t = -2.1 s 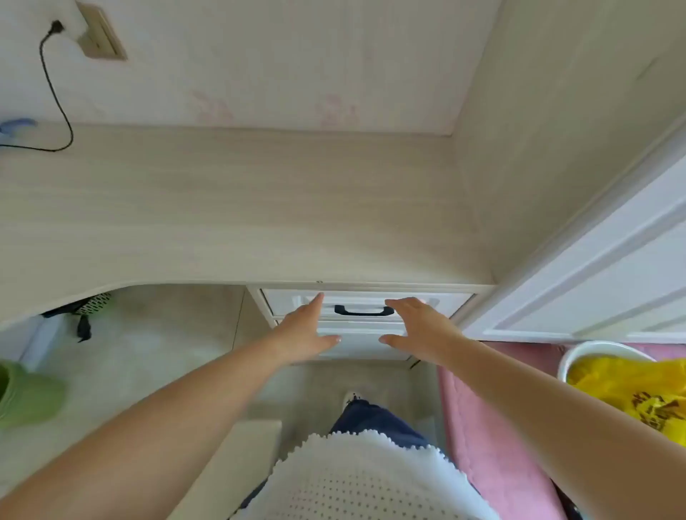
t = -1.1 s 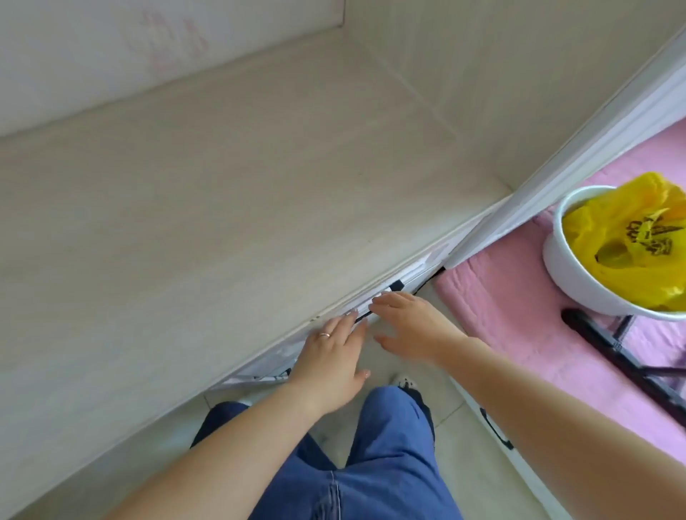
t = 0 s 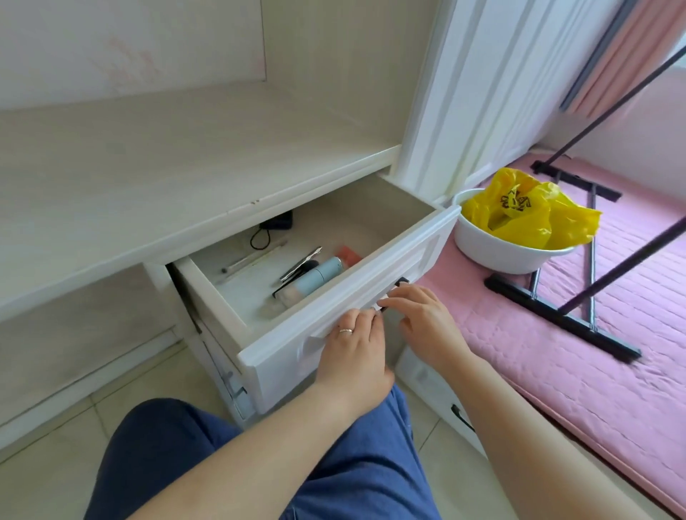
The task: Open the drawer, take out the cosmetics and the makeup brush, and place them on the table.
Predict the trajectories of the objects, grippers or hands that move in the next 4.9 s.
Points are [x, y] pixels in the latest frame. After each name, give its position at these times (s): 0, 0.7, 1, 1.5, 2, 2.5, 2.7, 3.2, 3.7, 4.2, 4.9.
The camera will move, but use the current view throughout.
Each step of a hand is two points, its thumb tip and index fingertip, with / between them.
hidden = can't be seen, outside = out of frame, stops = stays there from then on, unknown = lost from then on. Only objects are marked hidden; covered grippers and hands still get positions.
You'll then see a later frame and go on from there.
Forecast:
white drawer with black handle: [338, 292] [347, 289] [343, 294] [354, 312] [363, 312] stops
light blue bottle with gold top: [311, 281] [311, 281] [311, 281] [311, 281] [311, 281] [355, 309] [359, 311] [358, 289] [277, 175] outside outside
pink lip gloss tube: [348, 256] [348, 256] [348, 256] [348, 256] [348, 256] [395, 267] [394, 266] [389, 236] [303, 127] outside outside
left hand: [387, 357]/[379, 300] [373, 296]/[362, 282] [375, 317]/[346, 339] [413, 347]/[390, 355] [366, 296]/[354, 280] [356, 318]/[349, 301] [360, 323]/[350, 308] [363, 299]/[357, 278] [291, 180]/[269, 145] outside outside
right hand: [407, 315]/[381, 305] [381, 285]/[375, 265] [392, 288]/[383, 283] [422, 309]/[412, 307] [393, 260]/[387, 247] [390, 288]/[399, 292] [396, 291]/[401, 291] [396, 262]/[383, 258] [321, 165]/[314, 152] outside outside

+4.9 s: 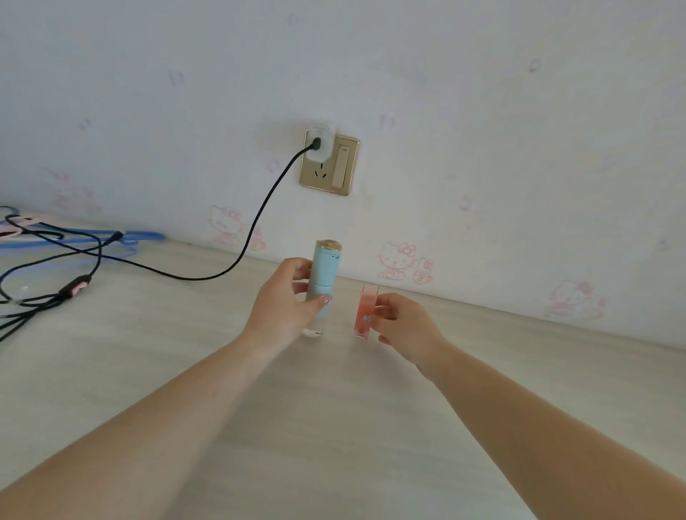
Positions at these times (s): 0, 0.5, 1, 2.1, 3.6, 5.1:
thin pale brush with brown tip: outside outside outside outside outside [418, 362]
white and silver cosmetic pen: outside outside outside outside outside [475, 362]
left hand: [328, 298]/[317, 268] [324, 305]/[312, 271] [373, 319]/[372, 303] outside outside [423, 358]/[422, 367]
right hand: [366, 317]/[363, 304] [361, 329]/[357, 311] [445, 341]/[448, 314] outside outside [471, 381]/[476, 385]

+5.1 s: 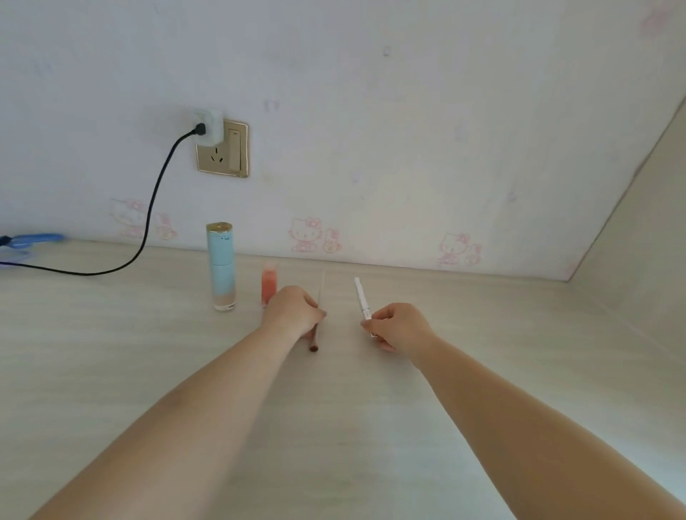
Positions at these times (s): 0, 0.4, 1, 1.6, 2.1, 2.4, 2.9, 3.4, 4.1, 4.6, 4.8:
white and silver cosmetic pen: [364, 306] [353, 307] [347, 308] [335, 299] stops
slim gold makeup brush: outside outside outside outside outside outside outside outside outside [498, 380] [436, 336]
black powder brush: outside outside outside outside outside outside outside outside outside [533, 366] [467, 334]
left hand: [325, 310]/[323, 318] [321, 307]/[318, 313] [333, 304]/[319, 313] [469, 332]/[465, 320] outside outside outside outside outside [498, 367]/[497, 362] [440, 322]/[431, 314]
right hand: [364, 322]/[369, 325] [354, 318]/[357, 326] [349, 305]/[366, 302] [513, 357]/[513, 341] outside outside outside outside outside [534, 344]/[529, 330] [461, 314]/[462, 303]

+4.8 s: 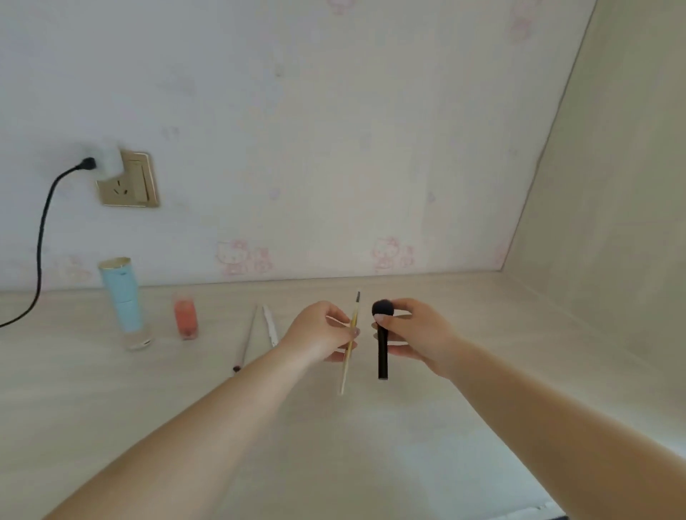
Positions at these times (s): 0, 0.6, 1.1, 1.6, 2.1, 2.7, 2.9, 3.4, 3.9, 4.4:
slim gold makeup brush: [349, 343] [314, 326] [312, 328] [312, 317] stops
black powder brush: [383, 337] [348, 323] stops
left hand: [356, 328]/[348, 322] [322, 315]/[315, 309] [319, 318]/[301, 304] [333, 317]/[313, 295] [453, 397]/[437, 348] outside unknown
right hand: [375, 318]/[379, 307] [334, 307]/[351, 298] [332, 310]/[349, 294] [342, 303]/[356, 290] [474, 389]/[480, 351] outside outside outside outside outside/[642, 490]

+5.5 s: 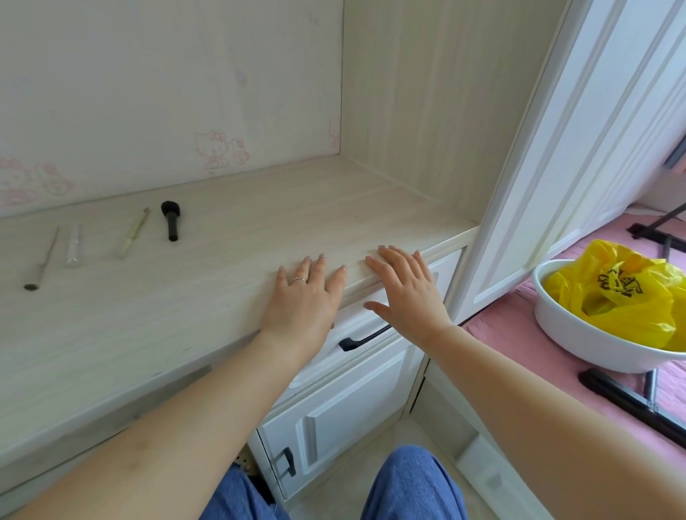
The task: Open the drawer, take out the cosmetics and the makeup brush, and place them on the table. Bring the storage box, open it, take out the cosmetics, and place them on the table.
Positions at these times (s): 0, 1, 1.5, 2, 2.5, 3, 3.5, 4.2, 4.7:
left hand: [332, 310]/[342, 255] [277, 260]/[275, 236] [153, 173]/[141, 156] outside unknown
right hand: [368, 306]/[374, 259] [307, 262]/[308, 224] [196, 164]/[182, 137] [133, 68]/[86, 29] unknown

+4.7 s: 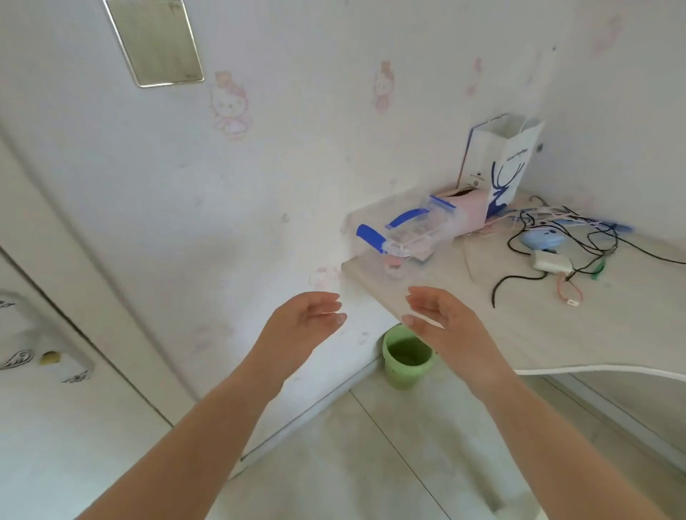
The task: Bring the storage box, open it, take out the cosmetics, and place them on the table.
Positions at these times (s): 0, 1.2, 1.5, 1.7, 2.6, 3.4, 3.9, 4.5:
clear storage box with blue handle: [407, 236] [404, 238] [403, 238] [404, 241] [392, 318] outside hidden hidden
left hand: [341, 318]/[340, 301] [378, 230]/[357, 240] [378, 228]/[375, 240] [375, 231]/[373, 240] [328, 268]/[319, 284] outside unknown
right hand: [402, 318]/[405, 290] [439, 216]/[438, 208] [436, 210]/[441, 200] [439, 214]/[445, 208] [454, 319]/[471, 304] unknown

